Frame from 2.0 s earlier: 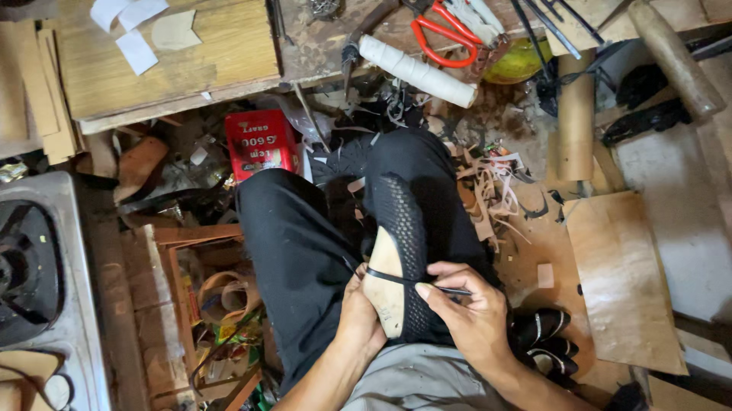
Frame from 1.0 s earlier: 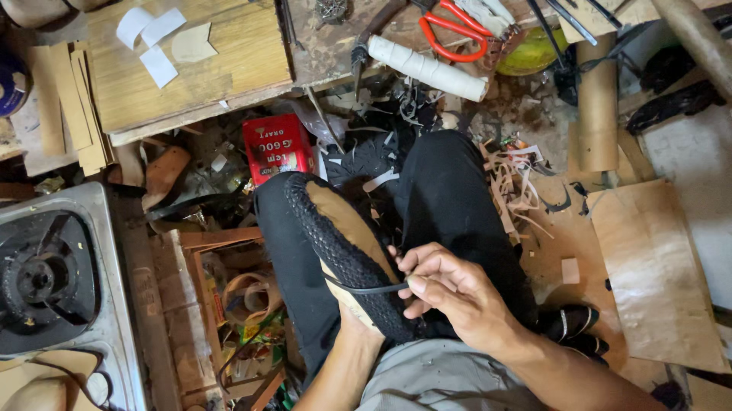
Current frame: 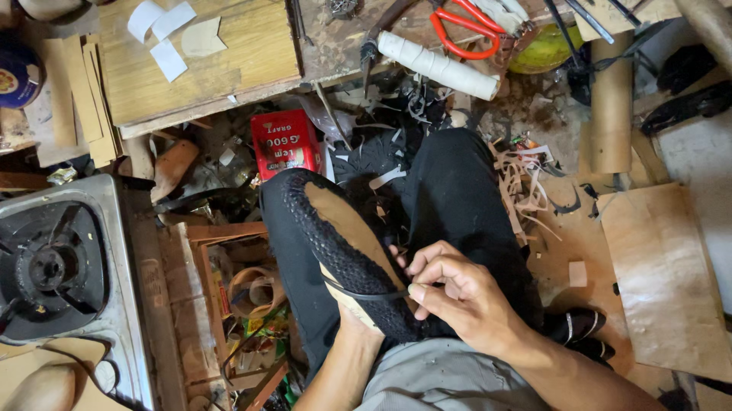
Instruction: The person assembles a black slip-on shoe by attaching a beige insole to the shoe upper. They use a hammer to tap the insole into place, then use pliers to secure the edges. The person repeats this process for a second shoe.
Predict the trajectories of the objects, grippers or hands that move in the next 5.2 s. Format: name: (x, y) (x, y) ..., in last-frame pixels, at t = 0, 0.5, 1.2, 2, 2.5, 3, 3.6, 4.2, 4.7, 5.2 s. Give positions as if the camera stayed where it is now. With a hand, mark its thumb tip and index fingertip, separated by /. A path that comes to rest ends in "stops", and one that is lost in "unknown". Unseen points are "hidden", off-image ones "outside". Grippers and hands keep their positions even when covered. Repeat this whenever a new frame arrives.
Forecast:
black woven shoe on a last: (347, 251) (359, 250) (383, 235) (457, 209) (470, 211) (483, 232) (388, 224) (361, 232) stops
left hand: (332, 249)/(380, 246) (351, 240)/(375, 239) (364, 250)/(367, 239) (417, 241)/(418, 250) (422, 250)/(444, 243) (425, 275)/(429, 240) (368, 252)/(353, 219) (343, 262)/(340, 208) (354, 268)/(346, 208) (368, 264)/(347, 213)
right hand: (416, 292)/(417, 292) (422, 283)/(423, 282) (440, 267)/(429, 253) (470, 260)/(450, 227) (475, 287)/(477, 228) (452, 297)/(444, 261) (392, 261)/(384, 231) (368, 256)/(356, 249) (376, 262)/(369, 256) (366, 253)/(361, 242)

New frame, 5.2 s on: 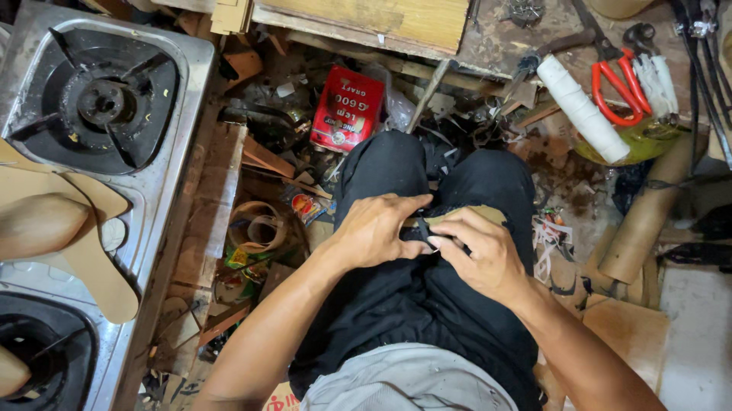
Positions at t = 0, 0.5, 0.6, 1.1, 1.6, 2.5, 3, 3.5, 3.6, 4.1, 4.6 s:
black woven shoe on a last: (440, 225) (435, 228) (432, 228) (433, 231) (439, 235) (456, 237) (454, 240) (467, 227) (451, 220) (457, 203) (464, 202)
hammer with white wrapped handle: (574, 99) (574, 99) (574, 99) (574, 99) (574, 99) (574, 99) (574, 99) (574, 99) (574, 99) (578, 93) (477, 248)
left hand: (426, 252)/(426, 197) (423, 264)/(427, 181) (425, 267)/(427, 181) (432, 261)/(422, 184) (432, 274)/(432, 207) (430, 271)/(427, 228) (422, 273)/(430, 230) (429, 264)/(435, 219) (426, 248)/(435, 204) (426, 232)/(432, 192) (426, 234)/(434, 193)
right hand: (434, 242)/(435, 230) (433, 238)/(428, 232) (431, 233)/(426, 227) (426, 235)/(422, 225) (428, 252)/(444, 222) (429, 248)/(429, 240) (429, 258)/(426, 246) (457, 261)/(437, 243) (496, 199)/(488, 182) (573, 116)/(588, 88) (470, 261)/(476, 235)

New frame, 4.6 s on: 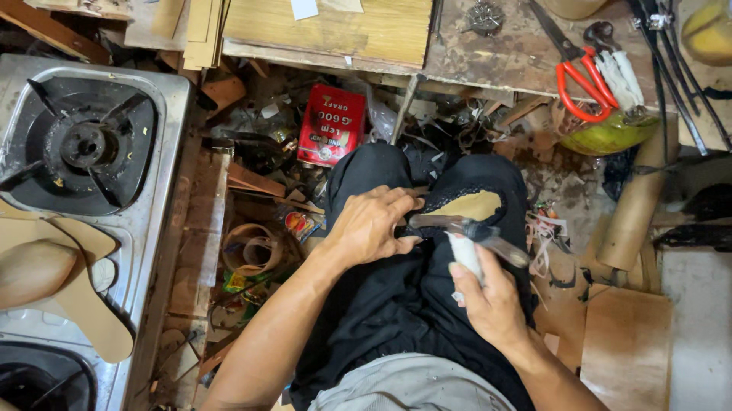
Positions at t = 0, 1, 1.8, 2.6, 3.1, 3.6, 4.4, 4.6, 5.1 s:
black woven shoe on a last: (446, 210) (447, 211) (444, 211) (437, 225) (439, 222) (416, 204) (388, 188) (393, 190) (391, 198)
hammer with white wrapped handle: (464, 253) (455, 260) (547, 373) (508, 105) (525, 90) stops
red-handled scissors: (575, 65) (575, 65) (575, 65) (575, 65) (575, 65) (589, 72) (458, 325) (458, 324) (451, 326)
left hand: (412, 245)/(416, 204) (409, 248)/(415, 207) (408, 245)/(415, 201) (420, 258)/(422, 222) (429, 252)/(447, 197) (441, 226)/(426, 175) (404, 201)/(384, 160) (411, 209)/(391, 164) (408, 219)/(388, 173)
right hand: (458, 268)/(462, 241) (442, 267)/(449, 248) (541, 391)/(511, 349) (502, 128)/(514, 84) (553, 74)/(557, 54) (596, 87)/(601, 50) (480, 349)/(448, 338) (479, 355)/(444, 346) (483, 357)/(439, 356)

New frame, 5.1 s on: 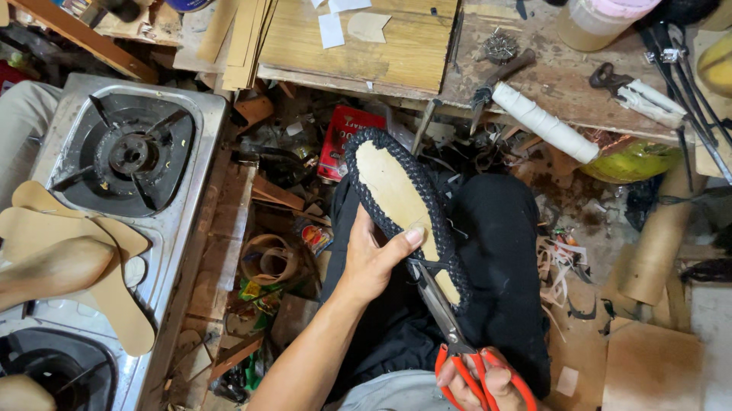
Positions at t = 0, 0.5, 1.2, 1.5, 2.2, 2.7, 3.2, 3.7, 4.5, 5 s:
black woven shoe on a last: (405, 215) (394, 209) (432, 243) (438, 229) (448, 225) (447, 231) (445, 231) (445, 231) (445, 231) (449, 224)
hammer with white wrapped handle: (535, 118) (535, 118) (535, 118) (535, 118) (628, 325) (496, 292) (497, 283) (499, 283) (534, 258) (551, 237)
red-handled scissors: (460, 346) (476, 358) (614, 115) (593, 76) (596, 81) stops
tan cardboard strip: hidden hidden hidden hidden hidden hidden hidden outside (441, 276) (466, 231)
left hand: (417, 233)/(401, 189) (411, 226)/(393, 179) (383, 263)/(385, 225) (389, 216)/(389, 202) (393, 209)/(395, 199) (395, 201)/(391, 192) (245, 38)/(230, 38) (235, 12)/(231, 18) (383, 275)/(387, 266) (391, 209)/(396, 189)
right hand: (491, 379)/(446, 376) (490, 368)/(460, 365) (609, 138)/(635, 114) (572, 90)/(598, 67) (622, 343)/(586, 297) (484, 301)/(493, 282) (477, 287)/(485, 265) (482, 278)/(493, 261) (498, 274)/(515, 248) (518, 242)/(536, 226)

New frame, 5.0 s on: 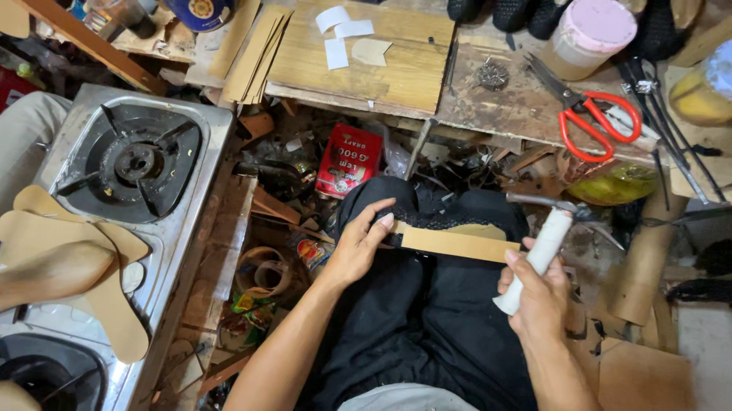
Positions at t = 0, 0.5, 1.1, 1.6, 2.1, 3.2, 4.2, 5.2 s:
hammer with white wrapped handle: (541, 251) (527, 245) (524, 245) (470, 272) (529, 282) (473, 282) (494, 291) (526, 257)
tan cardboard strip: (460, 244) (451, 237) (451, 238) (455, 234) (447, 233) (443, 236) (444, 234) (471, 238)
left hand: (388, 220)/(394, 202) (387, 220)/(395, 203) (409, 227)/(396, 207) (410, 222)/(396, 205) (404, 221)/(392, 205) (400, 231)/(394, 209) (397, 231)/(394, 206) (443, 244)/(475, 207)
right hand: (510, 256)/(527, 240) (500, 248)/(514, 233) (497, 247)/(509, 233) (465, 289)/(469, 269) (508, 297)/(523, 275) (466, 294)/(475, 269) (460, 291)/(466, 284) (513, 275)/(526, 272)

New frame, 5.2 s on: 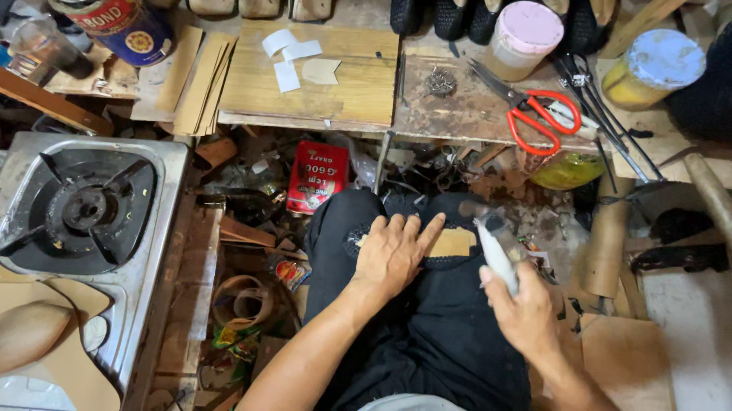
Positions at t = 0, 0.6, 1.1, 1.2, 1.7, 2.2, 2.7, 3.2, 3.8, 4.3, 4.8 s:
black woven shoe on a last: (421, 242) (415, 242) (406, 238) (411, 238) (390, 249) (404, 314) (405, 328) (445, 353) (439, 337) (449, 293) outside
hammer with white wrapped handle: (496, 253) (391, 118) (401, 124) stops
red-handled scissors: (523, 105) (523, 105) (520, 104) (521, 106) (520, 250) (517, 320) (512, 339) (513, 139) (494, 96) stops
tan cardboard strip: (441, 242) (436, 241) (427, 235) (432, 236) (408, 242) (415, 308) (419, 320) hidden hidden hidden hidden
left hand: (416, 251)/(442, 212) (407, 249)/(433, 210) (398, 244)/(420, 206) (403, 252)/(427, 208) (388, 290)/(404, 221) (379, 355)/(421, 283) (383, 369)/(423, 295) (432, 372)/(445, 323) (407, 362)/(426, 304) (404, 356)/(416, 276) (391, 0)/outside
right hand: (486, 273)/(498, 267) (395, 142)/(391, 110) (537, 132)/(546, 103) (537, 130)/(544, 104) (515, 283)/(539, 238) (525, 346)/(528, 298) (513, 354)/(526, 324) (510, 159)/(528, 135) (480, 146)/(491, 127) (484, 238)/(484, 225) (489, 240)/(489, 231)

